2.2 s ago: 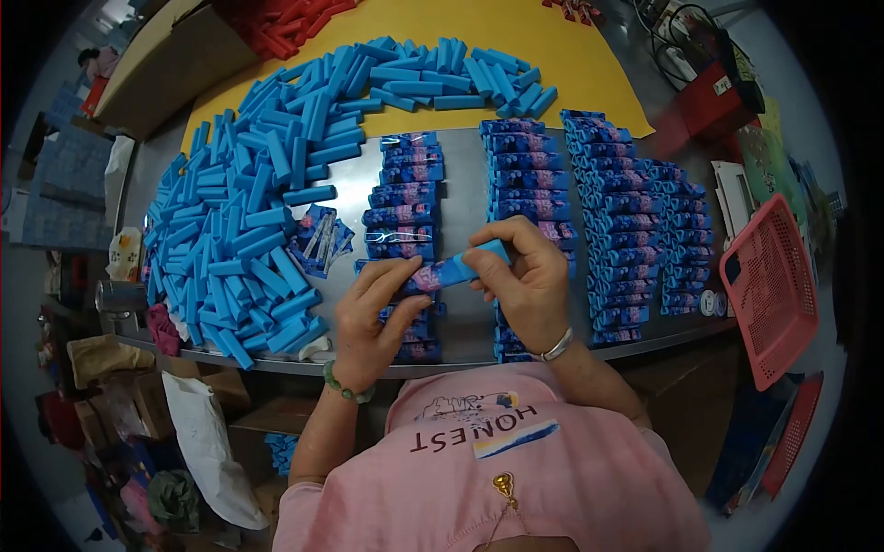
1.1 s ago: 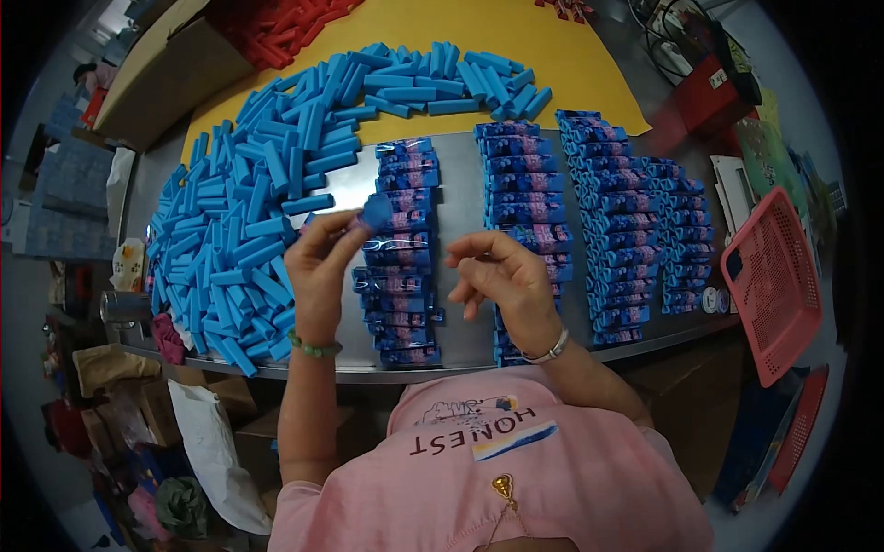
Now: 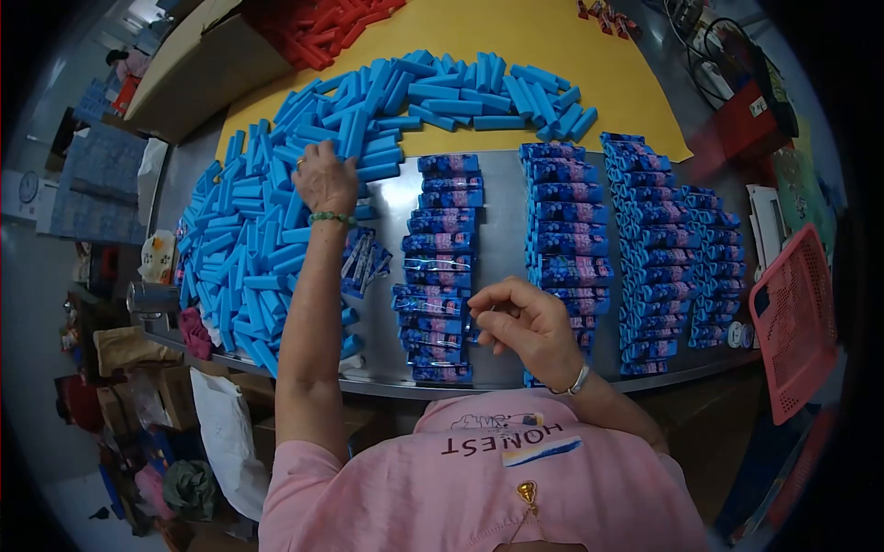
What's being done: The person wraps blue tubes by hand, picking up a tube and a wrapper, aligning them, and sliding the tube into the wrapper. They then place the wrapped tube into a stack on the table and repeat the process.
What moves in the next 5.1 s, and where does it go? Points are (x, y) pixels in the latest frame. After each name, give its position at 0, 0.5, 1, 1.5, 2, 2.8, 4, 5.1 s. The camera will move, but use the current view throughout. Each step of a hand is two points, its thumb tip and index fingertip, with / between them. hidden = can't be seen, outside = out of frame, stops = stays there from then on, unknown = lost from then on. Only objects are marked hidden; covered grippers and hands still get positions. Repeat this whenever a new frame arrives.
blue triangular tube: hidden (320, 157) (451, 312) (446, 317) (449, 335) (456, 337) (484, 303) (474, 316)
blue and pink printed wrapper: hidden hidden hidden hidden hidden (336, 253) (402, 333) (442, 341)
left hand: (354, 162)/(336, 149) (328, 175)/(307, 166) (453, 333)/(444, 297) (444, 337)/(447, 298) (344, 259)/(334, 254) (335, 255)/(325, 251) (407, 318)/(409, 314) (450, 339)/(446, 309)
right hand: (482, 319)/(474, 310) (483, 322)/(474, 310) (500, 290)/(475, 282) (484, 320)/(482, 281) (475, 337)/(475, 321) (483, 334)/(478, 320) (535, 285)/(531, 273) (503, 306)/(507, 290)

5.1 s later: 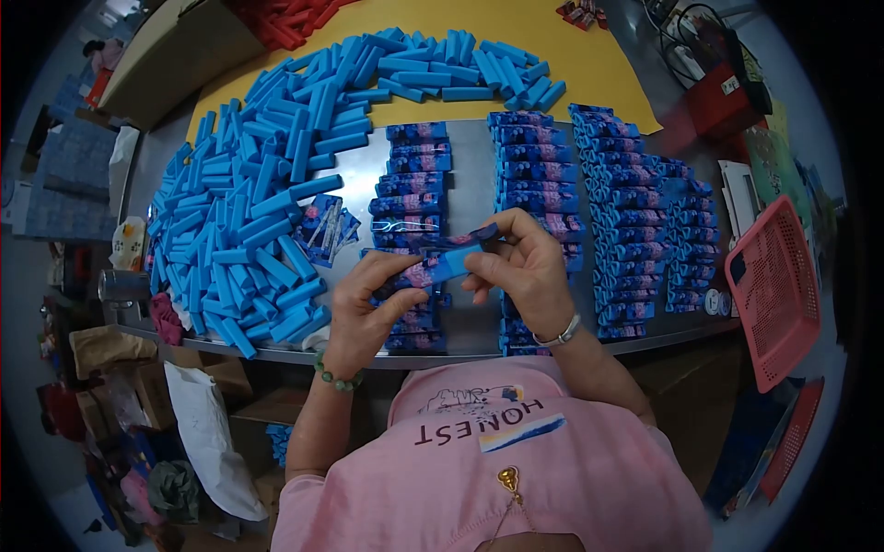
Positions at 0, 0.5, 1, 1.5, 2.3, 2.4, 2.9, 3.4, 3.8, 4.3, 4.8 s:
blue triangular tube: (445, 266) (402, 246) (390, 257) (404, 267) (422, 131) (422, 132) hidden hidden hidden hidden hidden
blue and pink printed wrapper: (412, 275) (383, 264) (385, 262) (401, 267) (423, 129) (423, 130) (415, 112) stops
blue and pink printed wrapper: (470, 237) (473, 286) (440, 306) (451, 303) (451, 294) (451, 293) (438, 298) (453, 276) (465, 239) (438, 234) (410, 237)
blue triangular tube: hidden hidden hidden hidden hidden hidden (289, 147) (294, 171) (339, 258) (441, 278) (444, 267)
left hand: (421, 293)/(416, 263) (388, 284)/(387, 257) (395, 283)/(390, 253) (397, 287)/(400, 259) (417, 143)/(418, 132) (415, 145)/(416, 132) (304, 163)/(287, 156) (309, 183)/(297, 170) (382, 257)/(373, 231) (450, 301)/(443, 263) (433, 262)/(416, 208)
right hand: (474, 253)/(477, 237) (492, 281)/(480, 221) (447, 305)/(423, 236) (457, 300)/(433, 242) (475, 276)/(471, 269) (473, 279)/(471, 272) (466, 280)/(462, 276) (483, 257)/(470, 237) (494, 227)/(492, 194) (440, 292)/(443, 253) (494, 230)/(462, 234)

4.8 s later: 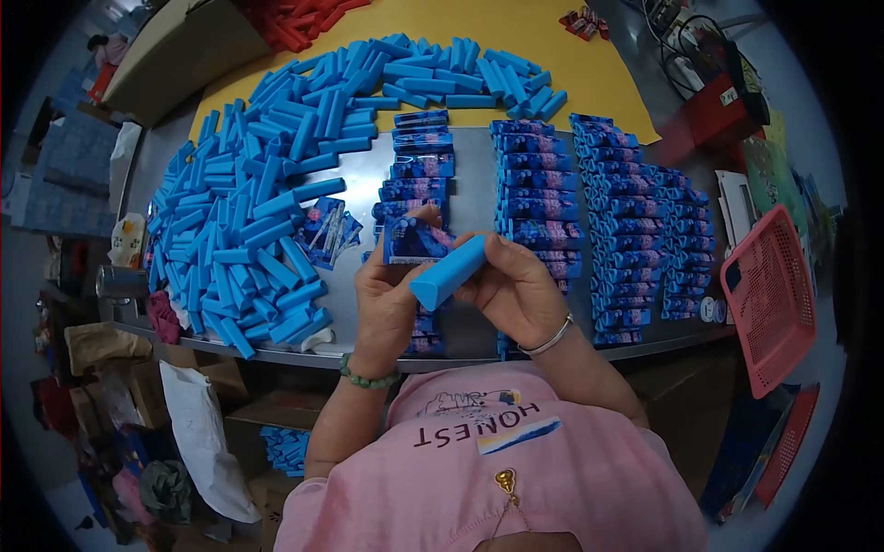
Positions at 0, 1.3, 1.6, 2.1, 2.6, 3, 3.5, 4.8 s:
blue and pink printed wrapper: (416, 240) (438, 303) (436, 306) (426, 289) (389, 251) (394, 255) (402, 260) (415, 274)
blue triangular tube: (449, 270) (427, 261) (447, 273) (471, 272) (427, 313) (438, 303) (439, 307) (457, 257)
left hand: (438, 266)/(422, 213) (438, 309)/(445, 299) (439, 314)/(449, 304) (422, 271)/(434, 279) (375, 251)/(368, 238) (381, 261)/(374, 250) (391, 264)/(382, 245) (430, 291)/(425, 257)
right hand: (498, 235)/(466, 239) (482, 253)/(477, 221) (468, 295)/(458, 244) (476, 280)/(473, 257) (439, 306)/(437, 289) (444, 295)/(441, 279) (441, 305)/(437, 286) (475, 242)/(478, 230)

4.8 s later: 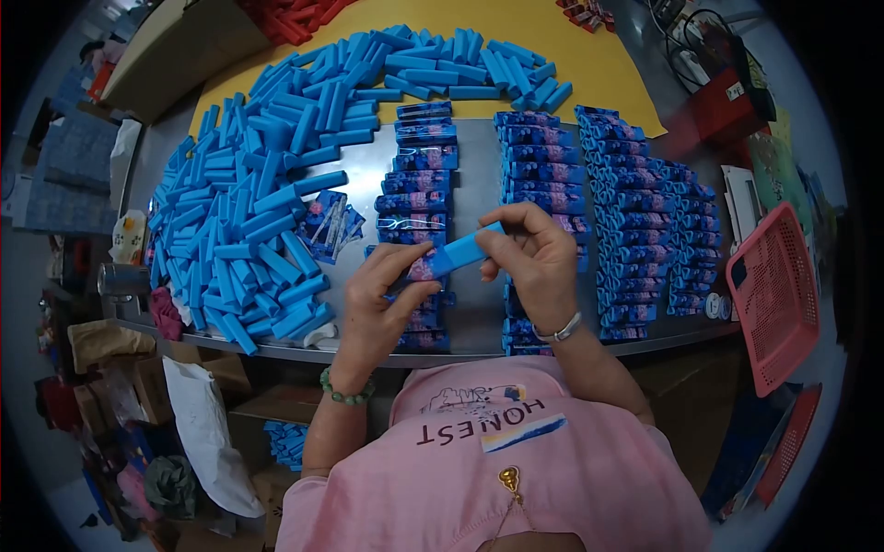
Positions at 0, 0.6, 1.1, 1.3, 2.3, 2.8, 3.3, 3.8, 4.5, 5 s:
blue and pink printed wrapper: (418, 269) (424, 271) (433, 266) (439, 255) hidden hidden hidden hidden hidden hidden
blue triangular tube: (461, 251) (439, 262) (440, 263) (445, 254) hidden hidden hidden hidden hidden hidden
blue triangular tube: hidden hidden hidden hidden (328, 118) (365, 118) (431, 244) (411, 266) (421, 285) (427, 278)
left hand: (434, 286)/(429, 252) (434, 290)/(432, 257) (440, 284)/(441, 249) (439, 271)/(443, 238) (338, 123)/(323, 121) (355, 147)/(344, 128) (432, 274)/(422, 227) (405, 285)/(411, 250) (313, 228)/(301, 228) (308, 228)/(302, 224)
right hand: (481, 236)/(483, 224) (474, 245)/(454, 239) (470, 247)/(457, 241) (475, 242)/(463, 232) (466, 250)/(456, 244) (489, 213)/(483, 189) (472, 229)/(449, 231) (460, 263)/(450, 241) (451, 279)/(445, 262) (458, 271)/(452, 255)

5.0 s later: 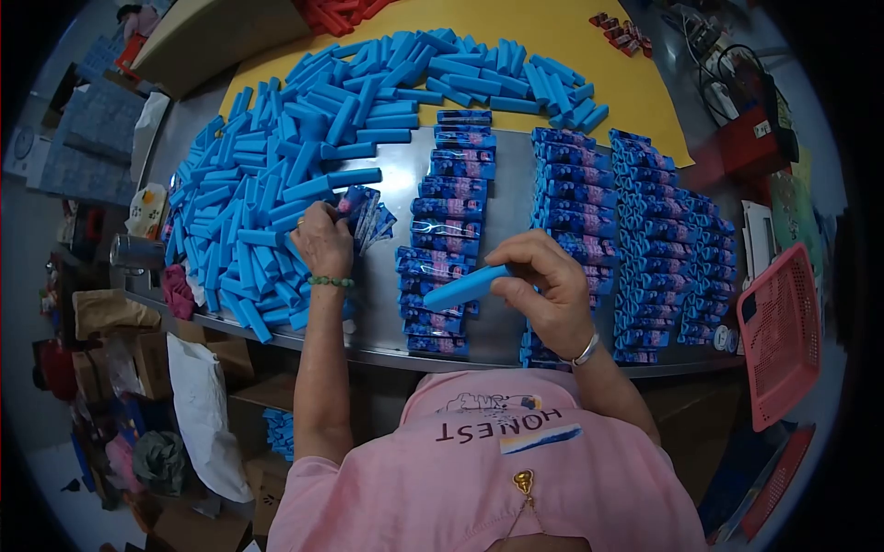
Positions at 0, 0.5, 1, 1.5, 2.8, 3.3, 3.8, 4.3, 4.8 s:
blue triangular tube: (466, 287) (471, 284) (497, 254) (507, 262) (466, 162) hidden hidden hidden hidden
blue and pink printed wrapper: (344, 210) (341, 215) (354, 223) (438, 277) (466, 162) (462, 170) stops
blue triangular tube: (354, 177) (354, 177) (354, 177) (354, 177) (354, 177) (359, 175) (353, 153) (438, 256) (463, 287)
left hand: (337, 222)/(332, 218) (339, 223)/(335, 222) (354, 236)/(356, 235) (426, 283)/(433, 270) (452, 164)/(456, 153) (361, 169)/(368, 157) (352, 173)/(344, 155) (442, 277)/(433, 238) (425, 285)/(443, 270)
right hand: (496, 283)/(492, 266) (503, 280)/(500, 260) (535, 246)/(530, 227) (542, 248)/(538, 231) (497, 275)/(484, 261) (502, 268)/(489, 257) (497, 272)/(487, 262) (479, 279)/(480, 240) (477, 306)/(482, 269)

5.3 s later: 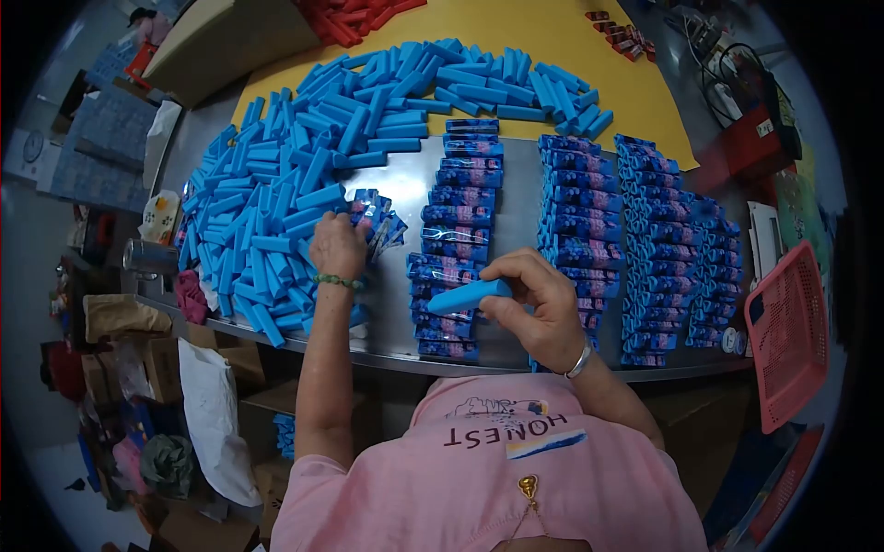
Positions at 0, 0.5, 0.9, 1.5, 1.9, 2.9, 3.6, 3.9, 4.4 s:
blue triangular tube: (468, 295) (478, 283) (489, 285) (523, 261) (488, 272) (479, 177) hidden hidden hidden
blue and pink printed wrapper: hidden (357, 224) (360, 220) (446, 270) (465, 274) (475, 178) stops
blue triangular tube: (394, 145) (394, 145) (394, 145) (394, 145) (394, 145) (394, 145) (399, 142) (404, 138) (480, 276)
left hand: (358, 229)/(347, 227) (361, 228)/(356, 228) (359, 221)/(356, 219) (440, 279)/(442, 271) (463, 287)/(466, 259) (466, 186)/(468, 173) (397, 149)/(399, 143) (404, 134)/(395, 122) (460, 295)/(462, 271)
right hand: (484, 303)/(486, 282) (496, 289)/(497, 269) (508, 287)/(509, 266) (547, 247)/(543, 231) (506, 268)/(503, 249) (503, 281)/(493, 266) (503, 275)/(494, 264) (512, 267)/(503, 257) (507, 273)/(500, 258)

